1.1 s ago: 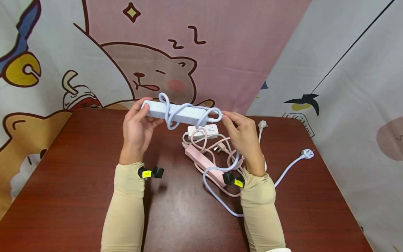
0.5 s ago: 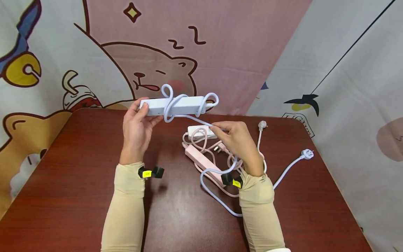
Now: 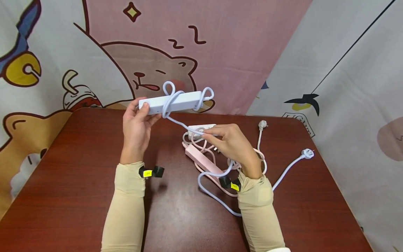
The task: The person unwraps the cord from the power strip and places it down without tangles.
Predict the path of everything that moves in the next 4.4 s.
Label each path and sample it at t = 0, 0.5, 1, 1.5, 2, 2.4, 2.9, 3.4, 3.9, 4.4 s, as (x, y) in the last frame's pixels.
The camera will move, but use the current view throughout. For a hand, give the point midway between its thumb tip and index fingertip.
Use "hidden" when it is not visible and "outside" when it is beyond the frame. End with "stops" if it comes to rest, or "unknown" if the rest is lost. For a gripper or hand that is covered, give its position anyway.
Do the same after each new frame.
light blue power strip with cord: (172, 103) (171, 103) (175, 106) (180, 112) (182, 120) (180, 125) (166, 129) (171, 117) (171, 109) (171, 107)
left hand: (150, 100) (151, 100) (156, 102) (164, 106) (166, 108) (163, 105) (154, 100) stops
right hand: (207, 136) (205, 138) (206, 138) (215, 130) (241, 109) (247, 105) (243, 107) (245, 111) (249, 119) (221, 121)

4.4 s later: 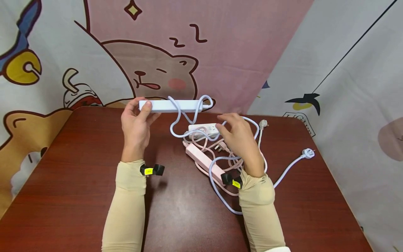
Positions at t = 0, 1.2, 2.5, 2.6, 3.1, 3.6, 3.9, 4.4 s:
light blue power strip with cord: (172, 106) (174, 107) (177, 121) (176, 121) (175, 116) (171, 109) (168, 105) (161, 104)
left hand: (152, 99) (154, 100) (161, 103) (161, 102) (155, 100) (150, 99) (146, 99) (142, 101)
right hand: (222, 120) (198, 128) (227, 111) (226, 112) (223, 116) (218, 124) (216, 127) (223, 128)

